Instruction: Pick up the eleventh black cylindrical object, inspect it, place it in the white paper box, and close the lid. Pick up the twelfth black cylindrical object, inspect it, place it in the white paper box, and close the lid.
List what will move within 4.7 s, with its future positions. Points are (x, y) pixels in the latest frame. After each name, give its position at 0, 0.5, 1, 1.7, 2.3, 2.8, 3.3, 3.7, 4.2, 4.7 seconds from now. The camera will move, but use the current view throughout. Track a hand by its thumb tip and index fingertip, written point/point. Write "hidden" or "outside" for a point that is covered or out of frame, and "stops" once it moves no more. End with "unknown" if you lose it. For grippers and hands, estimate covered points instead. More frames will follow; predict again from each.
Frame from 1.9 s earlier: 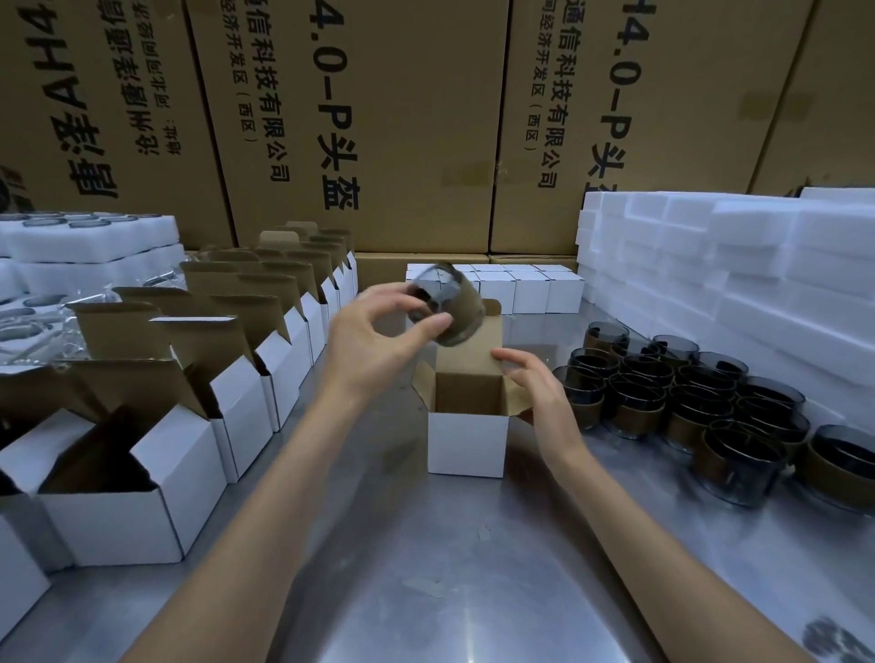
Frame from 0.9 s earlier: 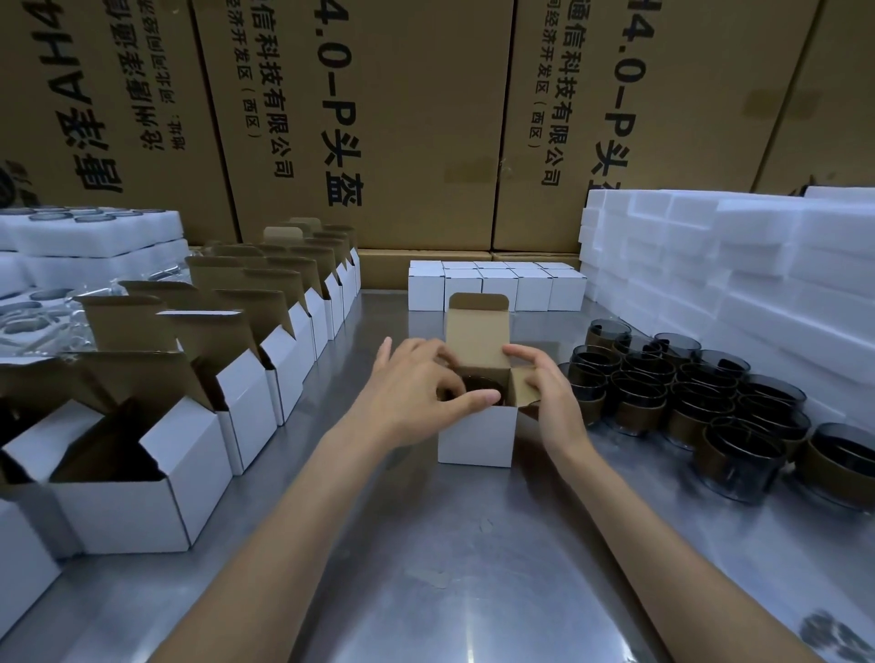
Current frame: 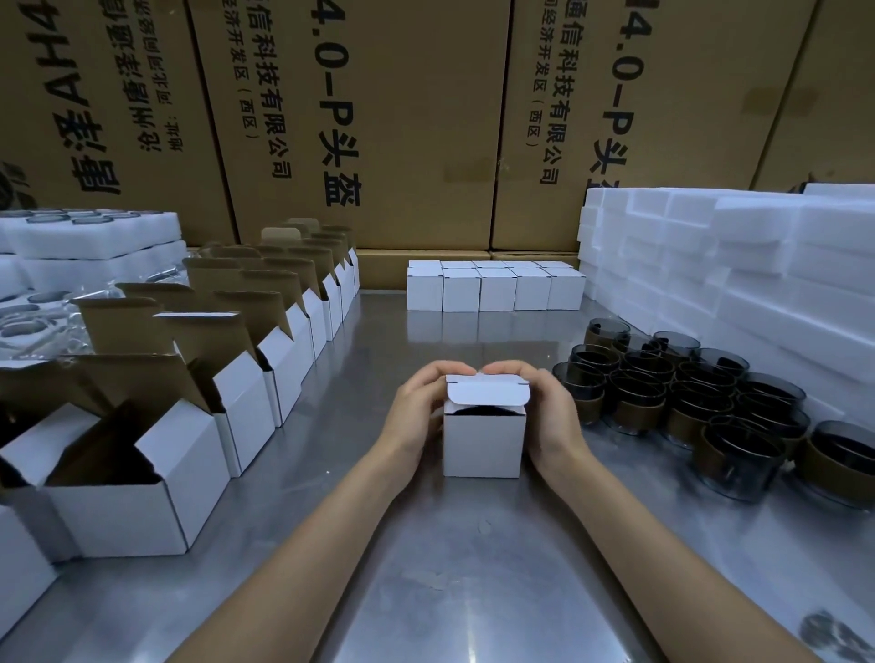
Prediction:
white paper box: (484, 429) (484, 429) (477, 424) (460, 392) (426, 317) (426, 303) stops
dark glass cup with brown sleeve: (607, 336) (607, 336) (607, 336) (607, 336) (607, 336) (607, 336) (607, 336) (607, 336) (607, 336) (534, 349)
left hand: (459, 385)/(477, 380) (494, 386)/(482, 375) (475, 383)/(480, 375) (474, 403)/(451, 352) (413, 329)/(410, 319) (410, 312)/(409, 313) (404, 313)/(408, 307) (405, 325)/(405, 310) (405, 355)/(420, 346) (406, 365)/(425, 361)
right hand: (507, 376)/(484, 378) (515, 349)/(483, 379) (494, 384)/(477, 374) (466, 379)/(491, 355) (450, 324)/(450, 318) (452, 315)/(449, 323) (455, 313)/(450, 326) (452, 314)/(453, 313) (478, 330)/(479, 328) (552, 333)/(559, 337)

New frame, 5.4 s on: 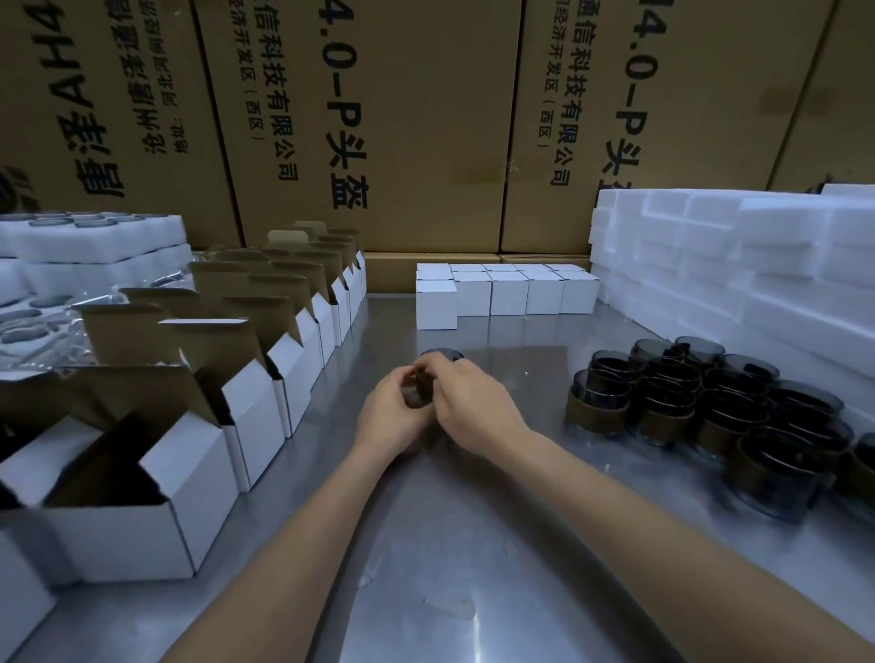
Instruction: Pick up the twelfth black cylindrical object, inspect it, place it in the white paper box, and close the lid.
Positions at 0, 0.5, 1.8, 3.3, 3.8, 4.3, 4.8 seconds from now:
dark glass cup with brown sleeve: (432, 377) (447, 383) (447, 370) (453, 367) (457, 361) stops
left hand: (443, 403)/(428, 373) (446, 405)/(428, 371) (442, 364)/(433, 374) (465, 398)/(435, 327) (467, 394)/(436, 337) (464, 386)/(435, 346) (463, 383)/(437, 339)
right hand: (439, 378)/(418, 357) (443, 400)/(456, 358) (462, 354)/(453, 377) (451, 375)/(464, 355) (464, 356)/(447, 371) (473, 344)/(448, 357) (452, 369)/(468, 355)

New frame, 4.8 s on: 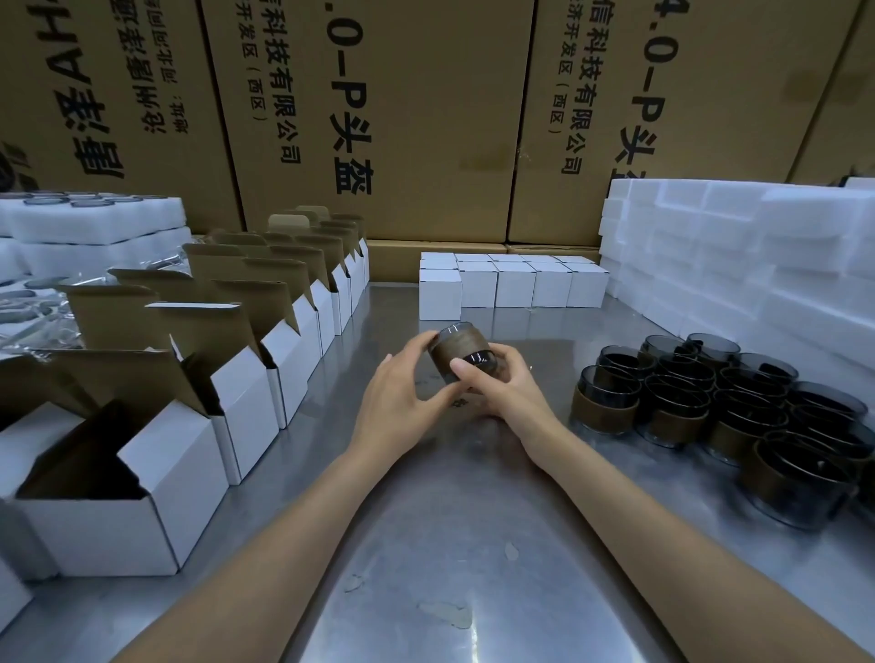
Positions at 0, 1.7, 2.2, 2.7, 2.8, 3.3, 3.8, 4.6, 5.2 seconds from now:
dark glass cup with brown sleeve: (462, 354) (440, 447) (440, 447) (440, 447) (440, 447) (440, 447) (440, 447) (440, 447) (446, 398)
white paper box: (123, 495) (123, 495) (123, 495) (403, 282) (482, 287) (489, 371) (458, 376) (458, 384) (473, 389)
left hand: (466, 377)/(439, 330) (406, 409)/(426, 374) unknown
right hand: (455, 362)/(471, 348) (425, 381)/(437, 337) (111, 522)/(188, 360) (409, 295)/(479, 241) (483, 294)/(556, 249) (496, 369)/(532, 308) (472, 344)/(490, 324) (474, 335)/(468, 368) (442, 365)/(450, 372)

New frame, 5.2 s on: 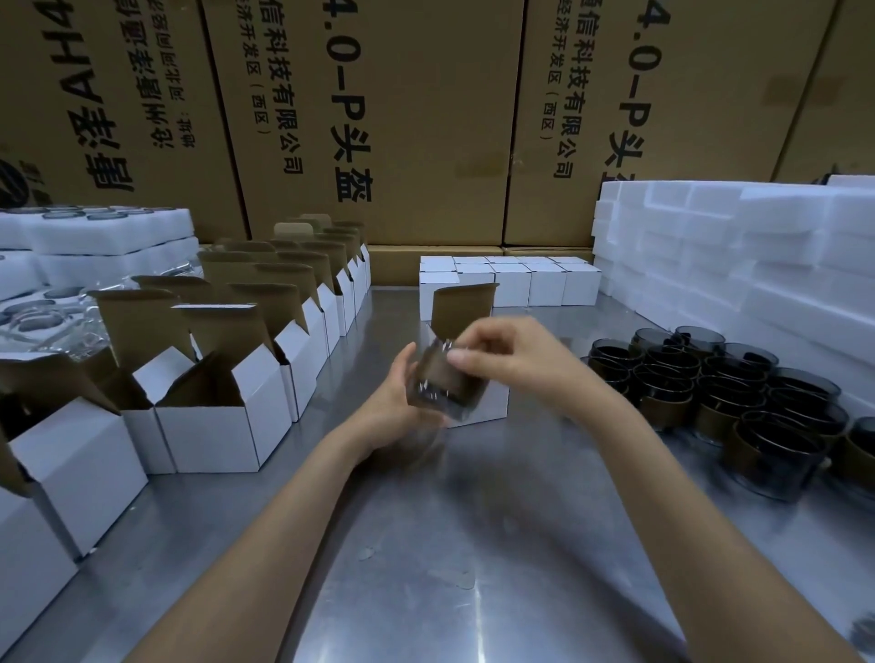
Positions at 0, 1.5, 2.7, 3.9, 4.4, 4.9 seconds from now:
dark glass cup with brown sleeve: (447, 379) (467, 370) hidden hidden hidden hidden
white paper box: (473, 383) (468, 391) (462, 401) (462, 368) (480, 316) (477, 298)
left hand: (450, 424)/(418, 349) (406, 323)/(442, 314) (447, 354)/(451, 347) (443, 367)/(442, 352) (428, 335)/(412, 315) (431, 314)/(408, 291)
right hand: (442, 355)/(450, 361) (524, 337)/(493, 348) (481, 341)/(479, 345) (462, 359)/(477, 337) (489, 319)/(494, 295) (500, 308)/(502, 279)

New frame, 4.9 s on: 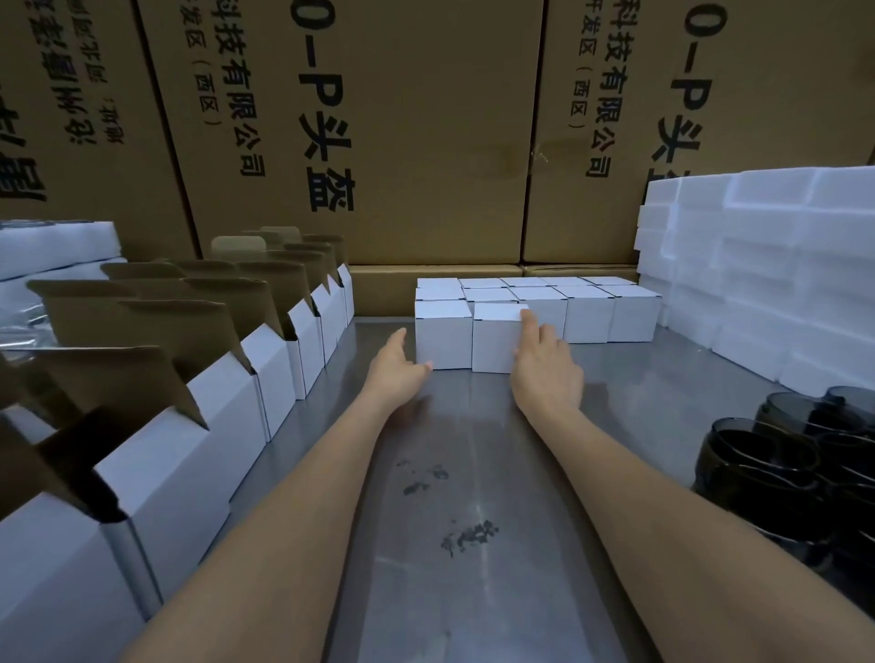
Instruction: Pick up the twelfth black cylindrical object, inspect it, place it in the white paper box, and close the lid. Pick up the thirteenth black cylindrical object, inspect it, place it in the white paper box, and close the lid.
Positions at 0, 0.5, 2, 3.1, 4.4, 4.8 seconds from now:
white paper box: (498, 338) (497, 335) (520, 349) stops
dark glass cup with brown sleeve: (759, 451) (759, 451) hidden (529, 475) (491, 513) (478, 498)
left hand: (431, 361)/(399, 326) (430, 361)/(421, 329) (421, 513)/(462, 489) (505, 547)/(460, 455) (546, 646)/(461, 460) (507, 592)/(466, 476)
right hand: (530, 352)/(531, 310) (526, 348)/(534, 302) (646, 438)/(694, 429) (529, 509)/(543, 402) (459, 558)/(525, 432) (489, 587)/(507, 430)

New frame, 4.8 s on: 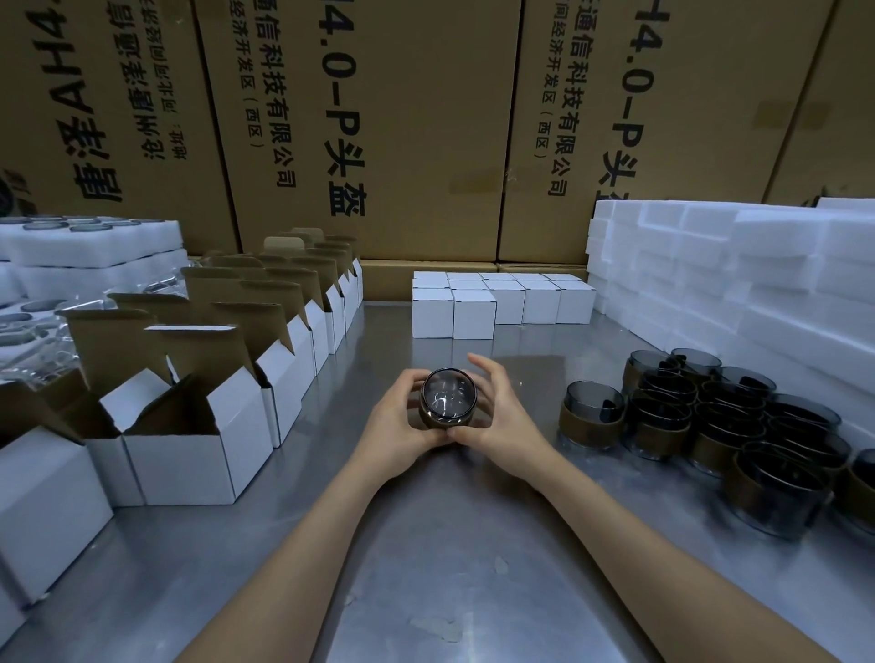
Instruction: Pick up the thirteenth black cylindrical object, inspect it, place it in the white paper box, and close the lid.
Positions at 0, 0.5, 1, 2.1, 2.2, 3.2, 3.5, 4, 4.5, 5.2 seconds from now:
dark glass cup with brown sleeve: (447, 398) (453, 387) (452, 386) (449, 382) (450, 384) (460, 384) (455, 387) (463, 382) (459, 378) (450, 397)
left hand: (459, 437)/(440, 381) (457, 412)/(446, 369) (446, 376)/(435, 385) (445, 411)/(428, 338) (446, 413)/(444, 348) (468, 412)/(441, 347) (470, 409)/(445, 357) (469, 412)/(446, 346) (456, 397)/(446, 358) (420, 425)/(443, 379)
right hand: (450, 436)/(464, 359) (448, 399)/(460, 368) (474, 358)/(449, 385) (448, 418)/(461, 351) (448, 415)/(462, 351) (467, 381)/(452, 381) (460, 377)/(458, 373) (451, 383)/(472, 370) (455, 403)/(469, 354) (457, 423)/(455, 375)

